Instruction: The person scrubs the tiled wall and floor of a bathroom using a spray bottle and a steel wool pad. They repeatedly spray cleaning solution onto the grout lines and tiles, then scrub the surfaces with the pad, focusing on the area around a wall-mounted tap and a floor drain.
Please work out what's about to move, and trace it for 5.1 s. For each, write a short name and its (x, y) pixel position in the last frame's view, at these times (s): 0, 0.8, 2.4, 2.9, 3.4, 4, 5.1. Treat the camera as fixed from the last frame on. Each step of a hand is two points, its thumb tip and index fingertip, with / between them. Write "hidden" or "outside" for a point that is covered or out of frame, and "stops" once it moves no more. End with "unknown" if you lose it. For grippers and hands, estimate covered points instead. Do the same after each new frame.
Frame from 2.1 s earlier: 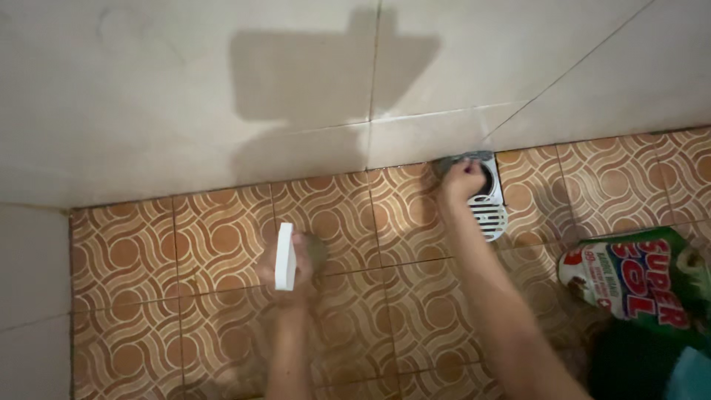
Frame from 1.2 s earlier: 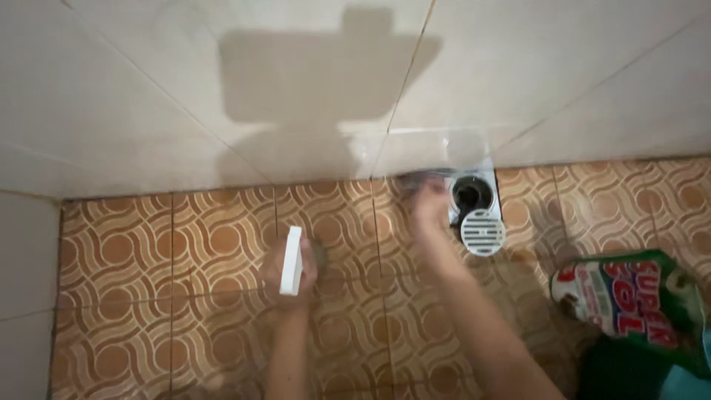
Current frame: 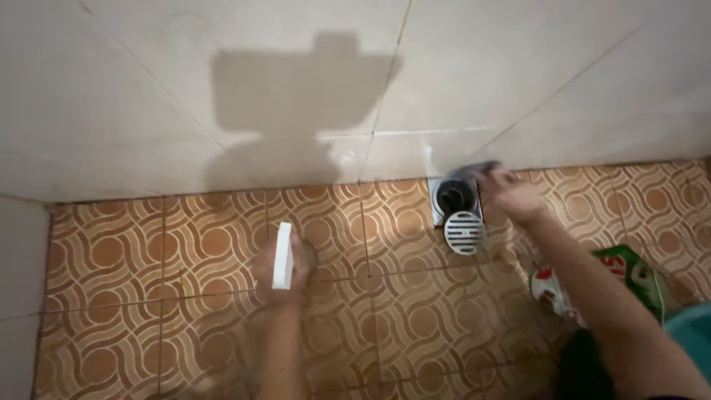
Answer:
spray bottle with white trigger head: (290, 257) (300, 259) (287, 254) (289, 253) (293, 250) (301, 251) (324, 235)
steel wool pad: (472, 172) (387, 154) (379, 142) (374, 156) (373, 144) (372, 163) (381, 173)
left hand: (294, 235)/(293, 238) (304, 234)/(305, 245) (296, 233)/(291, 234) (297, 228)/(296, 233) (301, 227)/(304, 235) (301, 227)/(309, 231) (330, 211)/(331, 215)
right hand: (483, 183)/(461, 168) (421, 157)/(409, 141) (398, 174)/(372, 144) (395, 178)/(378, 155) (392, 162)/(390, 135) (386, 182)/(393, 155) (409, 187)/(419, 180)

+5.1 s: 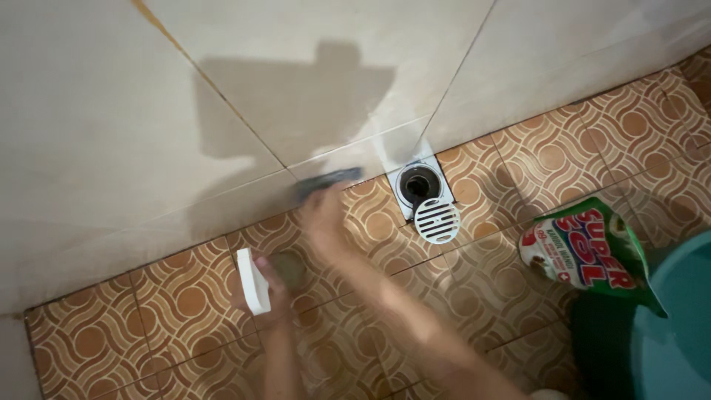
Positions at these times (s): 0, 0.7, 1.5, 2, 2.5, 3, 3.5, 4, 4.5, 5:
spray bottle with white trigger head: (267, 278) (266, 284) (256, 279) (250, 277) (246, 273) (286, 241) (564, 68) (623, 109) (542, 139) (539, 150)
steel wool pad: (325, 182) (361, 190) (406, 142) (307, 147) (232, 138) outside outside outside outside outside
left hand: (265, 252)/(271, 253) (265, 252)/(267, 255) (251, 255)/(255, 269) (251, 255)/(258, 270) (249, 249)/(255, 262) (302, 212)/(292, 205) (631, 8)/(602, 5) (694, 65)/(656, 58) (585, 117)/(547, 130) (575, 133)/(544, 143)
right hand: (357, 188)/(366, 177) (369, 190)/(378, 181) (415, 142)/(414, 138) (330, 158)/(317, 127) (277, 121)/(228, 100) outside outside outside outside outside

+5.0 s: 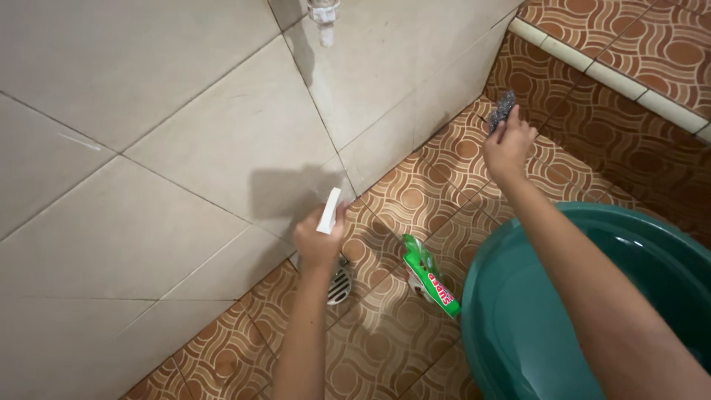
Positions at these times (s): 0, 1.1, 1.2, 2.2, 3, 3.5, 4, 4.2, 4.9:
spray bottle with white trigger head: (329, 221) (362, 184) (363, 176) (324, 219) (251, 251) (258, 252) (268, 267) (314, 264) (388, 280)
steel wool pad: (501, 111) (509, 121) (509, 119) (333, 76) (359, 45) (321, 111) (322, 131) (396, 124) (447, 219)
teal plastic basin: (589, 311) (589, 311) (589, 311) (589, 311) (589, 311) (589, 311) (589, 311) (589, 311) (612, 352)
left hand: (344, 202)/(336, 212) (369, 167)/(363, 178) (370, 157)/(364, 168) (334, 197)/(332, 210) (270, 221)/(273, 227) (278, 219)/(280, 225) (291, 238)/(293, 239) (334, 240)/(331, 238) (399, 275)/(366, 262)
right hand: (501, 126)/(518, 106) (510, 131)/(526, 112) (511, 131)/(527, 112) (342, 95)/(352, 61) (356, 59)/(351, 44) (324, 131)/(319, 106) (338, 153)/(322, 116) (401, 148)/(394, 117) (621, 215)/(612, 204)

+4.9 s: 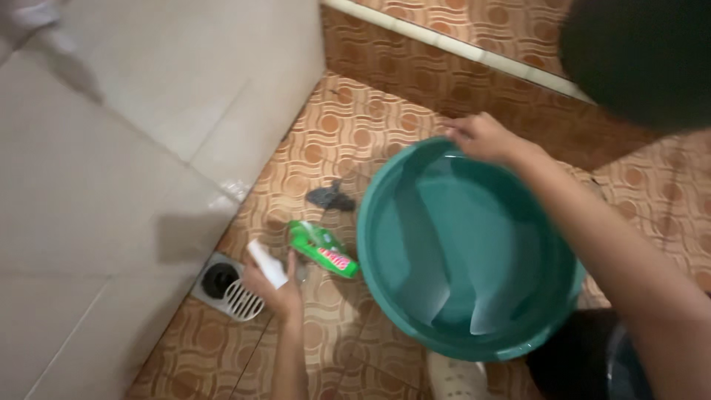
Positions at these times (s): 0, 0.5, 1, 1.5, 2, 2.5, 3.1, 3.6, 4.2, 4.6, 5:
teal plastic basin: (471, 249) (471, 235) (483, 221) (532, 219) (563, 197) (569, 188) stops
black bucket: (605, 358) (605, 358) (605, 358) (605, 358) (605, 358) (605, 358) (683, 376) outside outside hidden hidden
left hand: (294, 255)/(257, 256) (355, 279)/(368, 270) (378, 239)/(391, 231) (428, 198)/(431, 197) (450, 168)/(452, 168) (605, 316)/(612, 299) (637, 390)/(630, 332) outside (596, 245)/(597, 228) (287, 201)/(283, 186) (227, 325)/(199, 281)
right hand: (451, 135)/(445, 129) (570, 157)/(556, 183) (594, 161)/(575, 185) (670, 189)/(640, 206) outside outside outside outside (696, 160)/(709, 162) (356, 82)/(359, 90) (330, 190)/(330, 182)

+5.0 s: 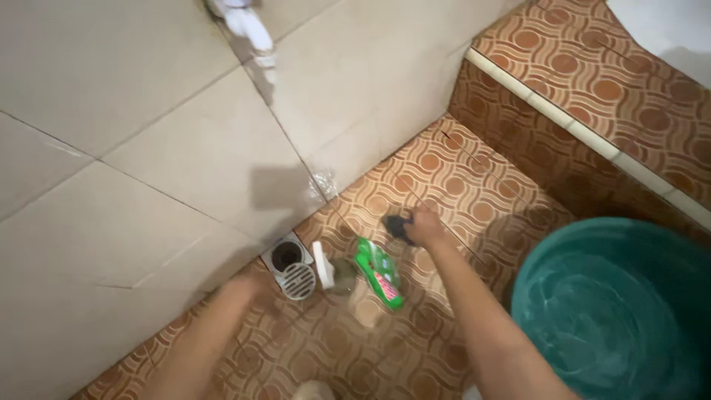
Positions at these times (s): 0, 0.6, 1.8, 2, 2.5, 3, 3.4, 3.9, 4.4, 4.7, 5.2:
spray bottle with white trigger head: (334, 271) (336, 251) (272, 156) (267, 157) (237, 176) (238, 195) (237, 194) (264, 187) (308, 202) (315, 206) (329, 204)
steel wool pad: (398, 228) (408, 221) (413, 84) (395, 15) (373, 22) (299, 19) (272, 127) (305, 131) (421, 108) (438, 127) (448, 141)
left hand: (285, 301)/(279, 256) (343, 243)/(331, 224) (284, 125)/(282, 134) (279, 126)/(275, 145) (244, 146)/(247, 160) (244, 172)/(245, 172) (244, 172)/(246, 173) (275, 160)/(278, 169) (317, 182)/(314, 190) (328, 190)/(322, 196) (343, 187)/(338, 196)
right hand: (408, 225)/(411, 217) (415, 229)/(420, 208) (412, 87)/(423, 81) (397, 18)/(409, 14) (367, 33)/(374, 23) (308, 46)/(313, 39) (288, 132)/(288, 132) (313, 147)/(306, 139) (421, 106)/(424, 109) (440, 123)/(443, 126) (453, 136)/(456, 139)

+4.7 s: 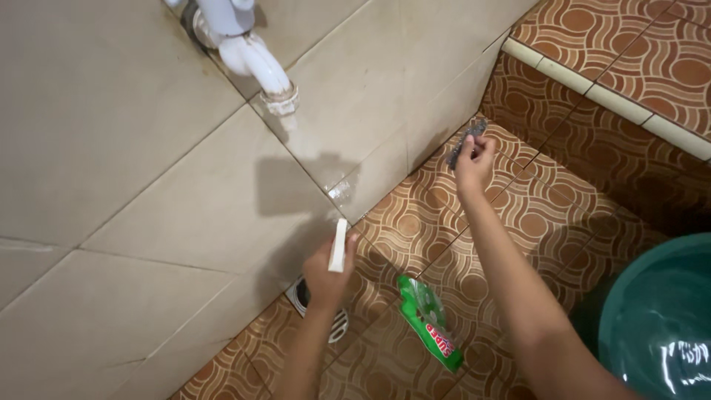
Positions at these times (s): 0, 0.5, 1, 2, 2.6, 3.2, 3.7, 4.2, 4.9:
spray bottle with white trigger head: (338, 252) (353, 247) (342, 256) (354, 291) (378, 280) (343, 266) (307, 298) (297, 311) (323, 302)
steel wool pad: (467, 143) (479, 157) (440, 167) (383, 320) (468, 224) (595, 132) (394, 161) (375, 202) (377, 206)
green cleaner refill pouch: (429, 322) (429, 322) (429, 322) (429, 322) (452, 281) (572, 218) (574, 206) stops
left hand: (353, 238)/(346, 242) (369, 230)/(364, 239) (355, 240)/(352, 242) (369, 285)/(366, 263) (394, 265)/(390, 262) (351, 239)/(353, 243) (314, 269)/(314, 275) (301, 284)/(301, 290) (328, 276)/(328, 276)
right hand: (468, 138)/(471, 141) (484, 151)/(487, 155) (443, 162)/(451, 161) (387, 319)/(383, 306) (473, 231)/(473, 221) (590, 139)/(609, 128) (388, 162)/(399, 157) (375, 194)/(379, 190) (381, 198)/(382, 198)

